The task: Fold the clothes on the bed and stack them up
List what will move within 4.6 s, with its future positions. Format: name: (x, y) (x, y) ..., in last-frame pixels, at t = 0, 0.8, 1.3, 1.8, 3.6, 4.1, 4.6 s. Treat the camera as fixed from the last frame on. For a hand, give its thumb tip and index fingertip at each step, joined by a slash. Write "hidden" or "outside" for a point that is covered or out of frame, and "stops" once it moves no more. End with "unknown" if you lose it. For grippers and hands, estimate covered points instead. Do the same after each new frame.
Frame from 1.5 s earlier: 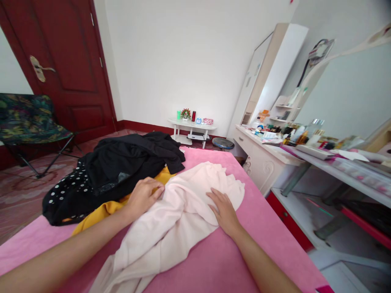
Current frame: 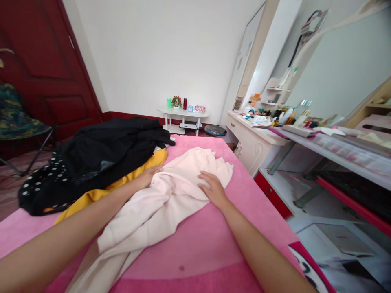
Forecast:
pale pink sweater: (174, 191) (130, 241) (130, 241) (130, 241) (127, 215) (189, 223) (188, 236)

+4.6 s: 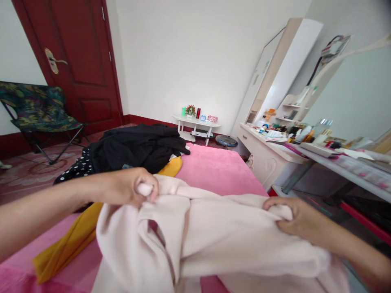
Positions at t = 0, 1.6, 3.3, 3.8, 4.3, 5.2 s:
pale pink sweater: (214, 236) (214, 180) (197, 206) (195, 201) (203, 192) (207, 200)
left hand: (142, 205)/(150, 206) (137, 134)/(139, 135) (177, 178)/(178, 157) (182, 152)/(178, 154) (186, 155)/(187, 143) (186, 182)/(185, 174)
right hand: (277, 221)/(266, 212) (225, 214)/(226, 195) (239, 165)/(239, 160) (244, 160)/(245, 163) unknown

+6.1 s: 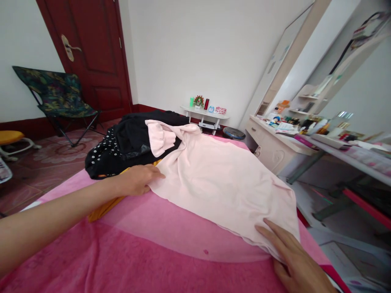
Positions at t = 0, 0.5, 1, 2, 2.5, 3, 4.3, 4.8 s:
pale pink sweater: (221, 183) (221, 178) (221, 199) (209, 190) (207, 187) (211, 187) (209, 193) (202, 192)
right hand: (280, 258)/(258, 227) (287, 232)/(276, 219) (292, 246)/(279, 233) (251, 207)/(246, 199) (252, 212)/(247, 208) (249, 213)/(241, 206) (205, 169)/(208, 161) (206, 168)/(203, 169)

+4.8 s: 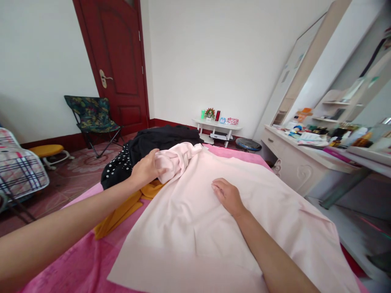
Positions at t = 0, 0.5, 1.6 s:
pale pink sweater: (211, 216) (222, 222) (219, 224)
left hand: (165, 168)/(161, 152) (200, 119)/(205, 115) (175, 223)/(174, 224)
right hand: (216, 186)/(212, 187) (197, 207)/(196, 204) (226, 160)/(223, 160)

